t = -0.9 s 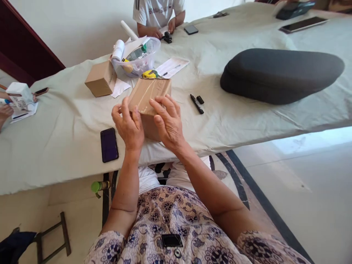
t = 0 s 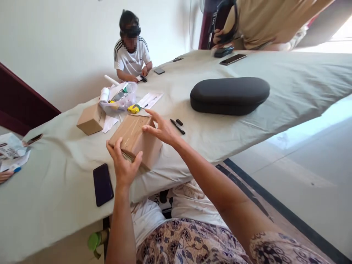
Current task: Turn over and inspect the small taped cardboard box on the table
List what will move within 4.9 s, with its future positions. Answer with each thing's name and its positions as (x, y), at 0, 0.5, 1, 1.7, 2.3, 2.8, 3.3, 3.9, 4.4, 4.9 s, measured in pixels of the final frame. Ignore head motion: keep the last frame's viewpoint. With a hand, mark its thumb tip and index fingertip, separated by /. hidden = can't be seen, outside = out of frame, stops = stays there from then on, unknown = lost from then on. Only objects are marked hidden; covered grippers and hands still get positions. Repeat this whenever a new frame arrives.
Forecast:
taped cardboard box with scribbles: (135, 141) (136, 140) (134, 138) (137, 138) (151, 141) (149, 142) (148, 141) (147, 142) stops
left hand: (141, 152)/(122, 138) (138, 157)/(108, 141) (143, 161)/(122, 146) (143, 160)/(119, 149) (142, 160)/(138, 150) (145, 154)/(136, 151) (136, 155)/(131, 148) (142, 164)/(130, 157) (136, 163)/(125, 159) (146, 165)/(125, 159)
right hand: (142, 127)/(143, 112) (157, 136)/(149, 132) (159, 144)/(155, 139) (157, 150)/(155, 150) (169, 140)/(177, 125) (150, 152)/(166, 130) (171, 141)/(169, 139) (169, 150)/(167, 145) (171, 149)/(174, 142) (156, 163)/(171, 145)

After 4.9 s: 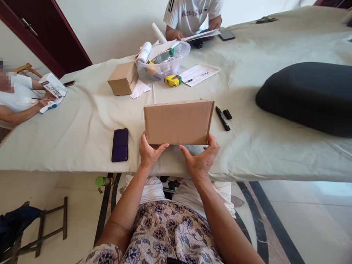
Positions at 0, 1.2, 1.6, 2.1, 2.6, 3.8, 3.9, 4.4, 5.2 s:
taped cardboard box with scribbles: (178, 123) (175, 124) (172, 124) (173, 124) (174, 123) (173, 125) (172, 124) (172, 124) (168, 118)
left hand: (168, 144)/(146, 131) (160, 142)/(145, 131) (152, 139)/(147, 133) unknown
right hand: (180, 146)/(208, 133) (199, 145)/(205, 140) (203, 140)/(208, 133) unknown

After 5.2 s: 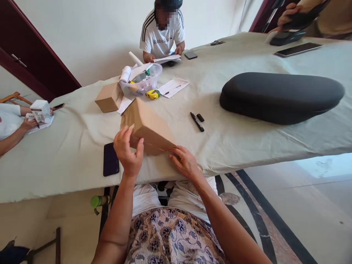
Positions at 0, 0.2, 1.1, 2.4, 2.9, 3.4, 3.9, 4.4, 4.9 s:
taped cardboard box with scribbles: (147, 128) (167, 123) (163, 120) hidden hidden (163, 127) (152, 123) (157, 122) (165, 124)
left hand: (142, 140)/(132, 129) (169, 133)/(170, 123) (159, 136)/(152, 121) unknown
right hand: (171, 154)/(168, 153) (176, 154)/(175, 159) (165, 130)/(179, 112) unknown

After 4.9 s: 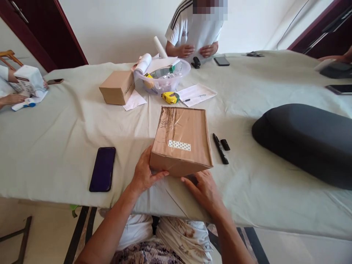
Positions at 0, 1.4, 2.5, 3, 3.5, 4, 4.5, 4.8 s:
taped cardboard box with scribbles: (181, 142) (172, 155) (170, 153) (168, 153) (171, 150) stops
left hand: (167, 173)/(155, 147) (157, 171)/(154, 156) (153, 167)/(149, 152) (158, 171)/(161, 156) (156, 176)/(161, 162) (140, 168)/(146, 156) (156, 167)/(148, 151) (155, 166)/(149, 152)
right hand: (182, 178)/(181, 170) (202, 173)/(220, 156) (212, 169)/(203, 161) (176, 188)/(169, 184) (199, 169)/(200, 164) (195, 177)/(198, 162) (173, 171)/(172, 164) (188, 180)/(177, 171)

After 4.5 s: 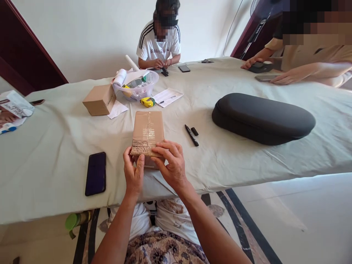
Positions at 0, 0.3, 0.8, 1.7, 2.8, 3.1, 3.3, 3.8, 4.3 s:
taped cardboard box with scribbles: (148, 138) (148, 139) (150, 140) (162, 143) (152, 137) (152, 137) (152, 139) (150, 140) (149, 142)
left hand: (140, 155)/(133, 146) (139, 155)/(134, 147) (135, 162)/(130, 147) (142, 167)/(135, 146) (139, 155)/(132, 143) (138, 157)/(130, 149) (138, 157)/(130, 148) (145, 158)/(120, 149) (144, 159)/(119, 151)
right hand: (153, 155)/(152, 150) (164, 158)/(156, 154) (145, 167)/(142, 164) (179, 145)/(178, 139) (177, 154)/(174, 141) (177, 156)/(172, 144) (178, 156)/(174, 144) (165, 156)/(181, 144) (170, 155)/(178, 145)

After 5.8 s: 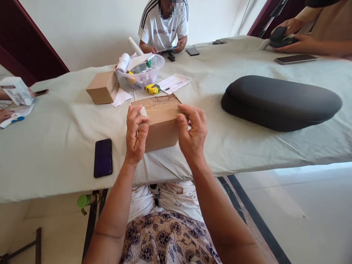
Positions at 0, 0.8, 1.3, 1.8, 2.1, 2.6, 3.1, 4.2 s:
taped cardboard box with scribbles: (157, 122) (158, 124) (158, 123) (152, 123) stops
black marker pen: (196, 123) (196, 123) (196, 123) (196, 123) (196, 123) (196, 123) (196, 123) (213, 142)
left hand: (144, 127)/(149, 121) (156, 146)/(137, 128) (154, 147)/(138, 130) (146, 141)/(131, 129) (137, 140)/(120, 120) (142, 122)/(142, 113) (143, 123)/(143, 115) (143, 126)/(141, 115)
right hand: (178, 115)/(175, 106) (198, 114)/(186, 111) (201, 117)/(197, 108) (170, 126)/(166, 117) (155, 130)/(156, 115) (162, 124)/(170, 101) (159, 124)/(167, 104) (211, 141)/(214, 139)

